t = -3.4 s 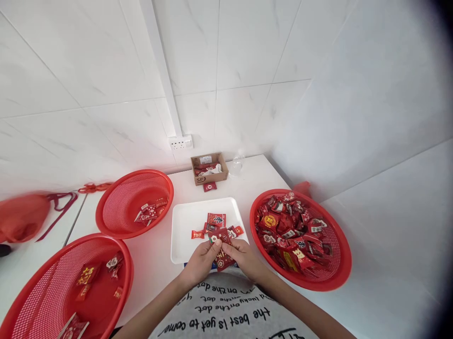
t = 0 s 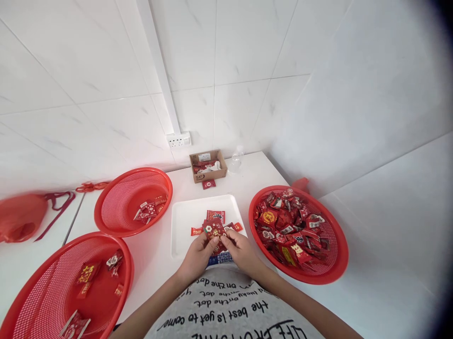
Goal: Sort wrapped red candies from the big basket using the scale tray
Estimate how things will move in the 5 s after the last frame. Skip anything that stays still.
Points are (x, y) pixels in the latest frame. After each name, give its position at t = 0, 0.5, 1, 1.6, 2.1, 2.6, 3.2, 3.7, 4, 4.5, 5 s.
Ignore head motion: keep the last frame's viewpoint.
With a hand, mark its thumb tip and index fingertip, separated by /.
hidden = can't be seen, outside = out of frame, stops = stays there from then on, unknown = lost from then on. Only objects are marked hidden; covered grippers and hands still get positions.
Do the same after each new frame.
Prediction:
dark red candy packet with gold characters: (216, 235) (216, 235) (216, 236) (216, 232) (208, 241) (180, 257) (183, 254) (199, 238) (200, 220) (196, 218) (195, 216)
left hand: (219, 235)/(223, 234) (222, 245)/(225, 245) (223, 245)/(227, 242) (219, 238)/(221, 234) (209, 239)/(213, 235) (178, 263)/(183, 255) (178, 247)/(185, 256) (192, 237)/(196, 240) (191, 218)/(190, 213) (209, 229)/(205, 213) (212, 231)/(208, 215)
right hand: (222, 236)/(224, 245) (221, 237)/(219, 239) (222, 241)/(217, 239) (220, 239)/(218, 241) (208, 247)/(207, 252) (190, 248)/(191, 260) (190, 240)/(192, 254) (207, 233)/(209, 242) (210, 217)/(207, 215) (214, 233)/(212, 219) (216, 237)/(215, 223)

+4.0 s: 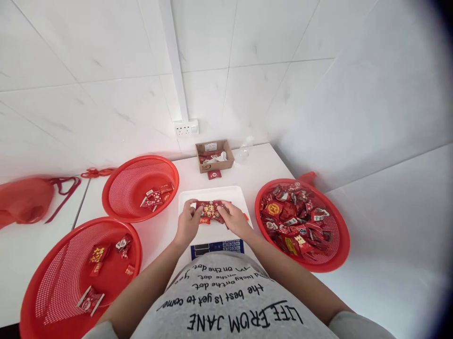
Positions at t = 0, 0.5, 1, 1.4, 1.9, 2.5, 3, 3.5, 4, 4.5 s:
left hand: (201, 208)/(198, 202) (216, 218)/(211, 203) (219, 220)/(215, 205) (215, 218)/(207, 200) (216, 222)/(209, 201) (217, 231)/(213, 209) (213, 223)/(203, 206) (214, 224)/(203, 207) unknown
right hand: (219, 207)/(215, 205) (221, 222)/(219, 209) (223, 226)/(221, 213) (224, 227)/(222, 213) (223, 227)/(221, 215) (222, 227)/(221, 215) (223, 226)/(222, 214) (219, 224)/(218, 214) (207, 221)/(205, 210) (207, 216)/(205, 206)

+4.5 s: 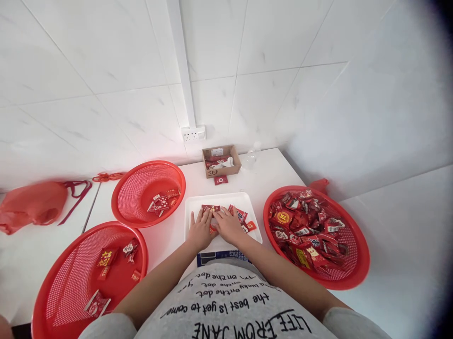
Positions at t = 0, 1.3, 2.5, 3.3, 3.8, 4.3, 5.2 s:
dark red candy packet with gold characters: (211, 211) (213, 212) (225, 228) (231, 234) (231, 238) (231, 242) (233, 242)
left hand: (218, 229)/(212, 212) (209, 213)/(211, 208) (231, 231)/(227, 231) (235, 238)/(236, 251) (236, 244)/(238, 250) (234, 238)/(237, 249) (234, 238)/(231, 246)
right hand: (214, 223)/(211, 213) (216, 215)/(214, 213) (236, 225)/(237, 241) (233, 236)/(234, 252) (235, 234)/(232, 250) (237, 234)/(231, 244) (237, 233)/(240, 245)

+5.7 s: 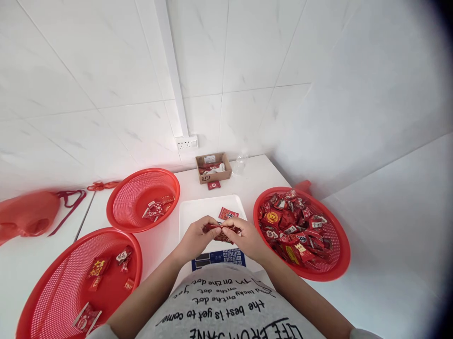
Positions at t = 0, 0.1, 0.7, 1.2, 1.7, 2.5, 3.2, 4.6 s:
dark red candy packet with gold characters: (222, 232) (221, 232) (220, 234) (220, 235) (222, 225) (222, 228) (221, 224) (223, 220)
left hand: (222, 229)/(221, 231) (220, 228)/(220, 231) (216, 231)/(221, 239) (219, 232)/(222, 243) (223, 227)/(223, 228) (218, 229)/(221, 234) (223, 225)/(222, 229) (223, 223)/(222, 224)
right hand: (224, 228)/(220, 229) (223, 229)/(218, 230) (226, 233)/(223, 236) (226, 233)/(224, 240) (228, 224)/(224, 230) (228, 229)/(222, 232) (226, 225)/(225, 230) (229, 219)/(226, 224)

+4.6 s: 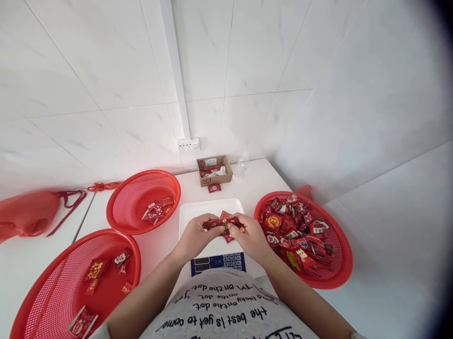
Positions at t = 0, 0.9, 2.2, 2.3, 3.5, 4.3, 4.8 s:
dark red candy packet with gold characters: (224, 224) (223, 228) (244, 236) (249, 235) (226, 230) (201, 245) (203, 245)
left hand: (224, 227)/(223, 228) (223, 230)/(225, 234) (244, 232)/(247, 237) (246, 232)/(250, 238) (222, 223)/(223, 228) (203, 244)/(206, 262) (201, 247)/(201, 268)
right hand: (230, 223)/(227, 228) (225, 230)/(222, 231) (249, 233)/(244, 235) (252, 233)/(247, 235) (227, 228)/(227, 230) (201, 247)/(204, 263) (202, 247)/(207, 261)

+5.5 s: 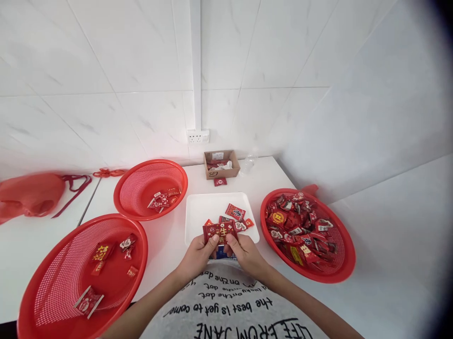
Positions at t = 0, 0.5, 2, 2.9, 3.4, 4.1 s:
dark red candy packet with gold characters: (220, 233) (221, 242) (222, 248) (225, 241) (225, 233) (230, 241)
left hand: (219, 234)/(218, 251) (221, 245)/(223, 243) (220, 240)/(215, 249) (227, 244)/(225, 251) (228, 236)/(229, 239) (232, 235)/(234, 239)
right hand: (227, 233)/(227, 252) (228, 245)/(228, 260) (225, 241)/(225, 249) (229, 230)/(231, 239) (230, 237)/(231, 249) (233, 239)/(227, 245)

